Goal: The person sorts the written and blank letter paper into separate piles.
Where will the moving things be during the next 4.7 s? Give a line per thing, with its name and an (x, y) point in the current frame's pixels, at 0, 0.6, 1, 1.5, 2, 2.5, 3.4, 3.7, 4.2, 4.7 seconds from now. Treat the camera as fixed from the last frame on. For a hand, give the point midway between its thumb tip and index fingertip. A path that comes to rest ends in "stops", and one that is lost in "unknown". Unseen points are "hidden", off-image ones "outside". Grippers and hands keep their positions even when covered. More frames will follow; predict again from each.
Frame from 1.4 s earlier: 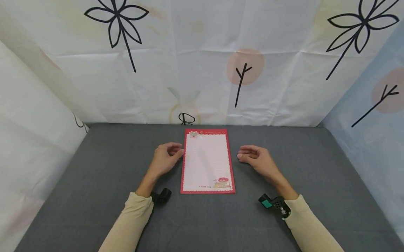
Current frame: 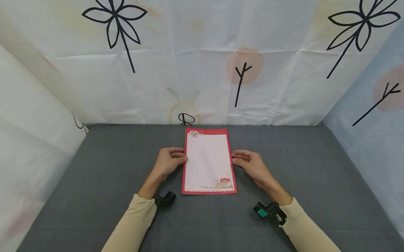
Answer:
stack of letter paper: (209, 160) (208, 157) (209, 154) (211, 153) (212, 154) (212, 155) (210, 155) (190, 156) (193, 156) (196, 155)
blank red-bordered sheet: (209, 160) (208, 157) (209, 154) (211, 153) (212, 154) (212, 155) (214, 154) (219, 153) (227, 148) (234, 145)
right hand: (233, 156) (234, 156) (232, 155) (233, 155) (233, 155) (233, 155) (235, 155) (239, 153) (248, 149) (255, 147)

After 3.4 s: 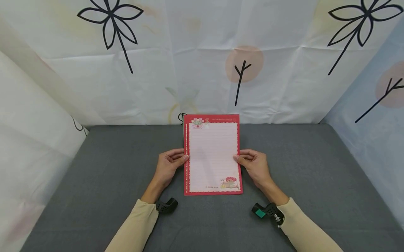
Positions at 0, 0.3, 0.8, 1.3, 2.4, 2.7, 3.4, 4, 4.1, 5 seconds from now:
stack of letter paper: (210, 155) (190, 156) (193, 156) (196, 155) (210, 154) stops
blank red-bordered sheet: (214, 154) (219, 153) (228, 148) (234, 145) (269, 154) stops
red-bordered sheet with writing: hidden (189, 156) (193, 155) (196, 154) (210, 154) stops
right hand: (235, 155) (239, 153) (248, 149) (256, 147) (290, 153) (291, 152) (280, 144) (240, 145) (237, 146) (234, 152)

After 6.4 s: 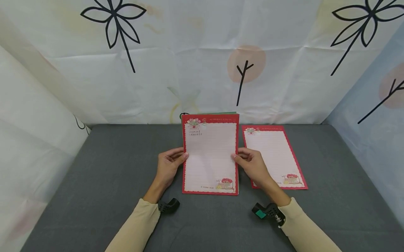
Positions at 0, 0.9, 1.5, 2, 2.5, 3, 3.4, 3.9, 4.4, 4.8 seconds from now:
stack of letter paper: (211, 153) (212, 154) (212, 154) (213, 154) (235, 155) (234, 155) (233, 154) (235, 153) (233, 153) (235, 157)
red-bordered sheet with writing: (211, 154) (213, 154) (211, 154) (209, 154) (206, 154) (204, 153) (202, 150) stops
left hand: (186, 152) (187, 153) (186, 155) (184, 155) (182, 155) (180, 154) (177, 152) stops

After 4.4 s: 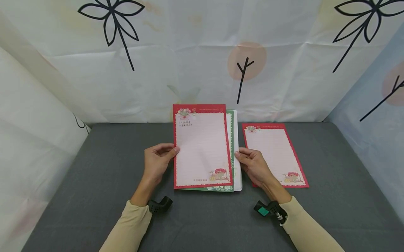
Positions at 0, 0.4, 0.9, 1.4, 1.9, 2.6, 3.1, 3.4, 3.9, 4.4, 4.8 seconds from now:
stack of letter paper: (234, 152) (235, 155) (234, 158) (235, 162) (227, 158) (216, 152) stops
red-bordered sheet with writing: (202, 146) (203, 147) (205, 152) (206, 155) (191, 148) (161, 145) (151, 152) (149, 155) stops
green-bordered floral sheet: (231, 150) (233, 153) (232, 155) (234, 161) (226, 157) (216, 153) stops
left hand: (176, 148) (177, 149) (180, 154) (183, 156) (167, 149) (137, 147) (127, 151) (124, 153) (122, 151) (143, 144) (174, 150)

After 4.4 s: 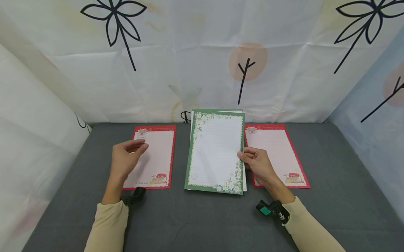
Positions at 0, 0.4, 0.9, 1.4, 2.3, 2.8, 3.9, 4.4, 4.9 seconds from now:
stack of letter paper: (216, 151) (215, 151) (214, 152) (213, 152) (241, 150) (232, 149) (218, 149) stops
green-bordered floral sheet: (216, 151) (215, 152) (214, 153) (213, 153) (210, 153) (193, 150) (162, 145) (155, 152) (150, 155)
white sheet with leaf motifs: hidden hidden hidden hidden (241, 151) (233, 150) (218, 150) stops
left hand: (144, 144) (175, 150) (188, 157) (187, 157) (184, 157) (168, 152) (136, 148) (131, 152) (125, 154)

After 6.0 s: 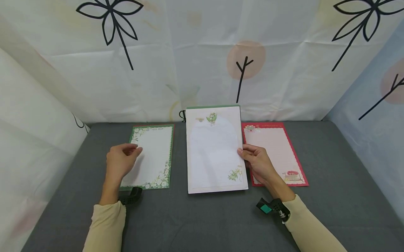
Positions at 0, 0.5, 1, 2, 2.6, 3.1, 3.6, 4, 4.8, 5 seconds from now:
stack of letter paper: (216, 148) (215, 149) (213, 150) (212, 151) (187, 150) (197, 150) (205, 149) stops
white sheet with leaf motifs: (216, 149) (215, 150) (213, 151) (213, 152) (218, 154) (238, 149) (255, 146) (263, 146) (272, 149) (273, 150)
left hand: (136, 148) (176, 148) (187, 154) (185, 155) (182, 153) (181, 153) (180, 153) (177, 152) unknown
right hand: (236, 149) (236, 149) (234, 151) (235, 153) (241, 152) (260, 146) (276, 143) (285, 143) (293, 145) (293, 145)

